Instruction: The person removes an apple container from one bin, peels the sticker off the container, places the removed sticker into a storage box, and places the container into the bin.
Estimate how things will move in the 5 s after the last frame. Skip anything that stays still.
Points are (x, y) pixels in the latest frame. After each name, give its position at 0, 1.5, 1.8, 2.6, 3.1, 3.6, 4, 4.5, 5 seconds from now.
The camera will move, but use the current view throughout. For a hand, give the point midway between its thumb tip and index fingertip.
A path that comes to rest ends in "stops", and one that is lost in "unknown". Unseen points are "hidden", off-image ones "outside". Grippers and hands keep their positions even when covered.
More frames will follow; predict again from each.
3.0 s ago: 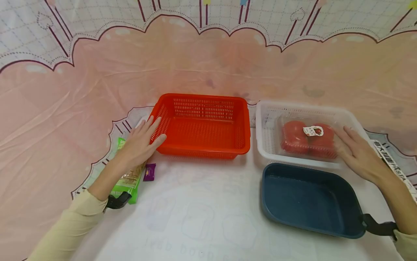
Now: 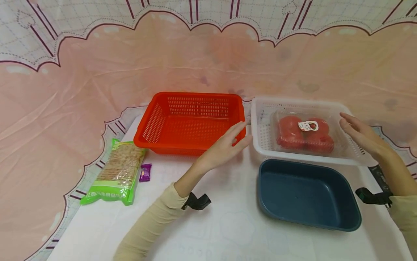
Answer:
clear plastic container of red fruit: (305, 134) (305, 134) (305, 134) (305, 134) (307, 132) (309, 132) (315, 130) (314, 132) (310, 132)
left hand: (246, 130) (260, 137) stops
right hand: (336, 118) (327, 130) (326, 129) (324, 128) (330, 125) (334, 121) (335, 115) (338, 114) (335, 117)

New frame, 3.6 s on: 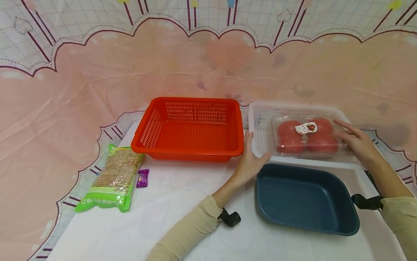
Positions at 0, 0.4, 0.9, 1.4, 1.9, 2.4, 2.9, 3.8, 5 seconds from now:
clear plastic container of red fruit: (306, 136) (311, 134) (311, 136) (306, 136) (303, 135) (303, 135) (305, 131) (306, 126) (302, 123)
white fruit label sticker: (306, 128) (307, 126) (308, 126) (302, 129) (300, 129) (298, 128) (300, 123) (305, 116) (300, 112)
right hand: (330, 125) (331, 119) (334, 118) (330, 122) (329, 124) (328, 122) (330, 121) (340, 118) (343, 113)

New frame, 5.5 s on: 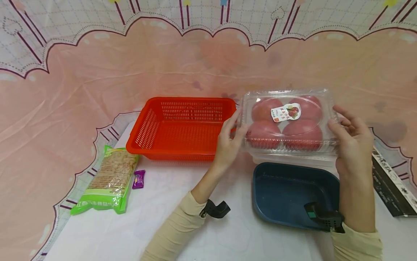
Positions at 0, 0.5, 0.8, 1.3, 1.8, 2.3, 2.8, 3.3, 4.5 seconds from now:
clear plastic container of red fruit: (287, 122) (269, 123) (260, 124) (253, 125) (238, 134) (220, 150) (214, 164) (196, 172) (196, 192)
white fruit label sticker: (286, 112) (270, 114) (263, 115) (257, 114) (240, 124) (225, 140) (216, 154) (201, 163) (199, 184)
left hand: (240, 116) (225, 112) (217, 112) (208, 110) (193, 125) (175, 140) (174, 167) (160, 173) (165, 191)
right hand: (327, 111) (307, 116) (298, 119) (291, 121) (273, 131) (256, 150) (245, 164) (229, 176) (222, 195)

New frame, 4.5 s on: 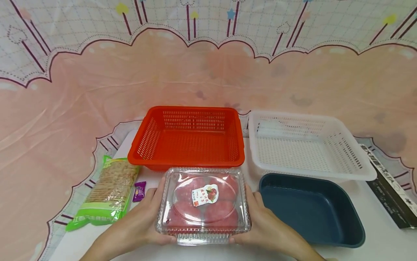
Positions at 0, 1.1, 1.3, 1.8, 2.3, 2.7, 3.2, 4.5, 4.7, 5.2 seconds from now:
right hand: (229, 206) (226, 205) (226, 205) (225, 209) (203, 210) (183, 199) (187, 194) stops

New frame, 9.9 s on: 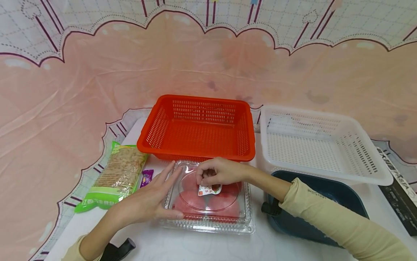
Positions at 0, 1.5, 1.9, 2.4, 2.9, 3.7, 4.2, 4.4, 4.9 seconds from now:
white fruit label sticker: (210, 189) (210, 189) (211, 189) (211, 189) (211, 188) (211, 187) (210, 187) (210, 187) (216, 180)
right hand: (196, 185) (197, 185) (197, 185) (198, 185) (198, 183) (198, 182) (197, 183) (196, 181) (201, 176)

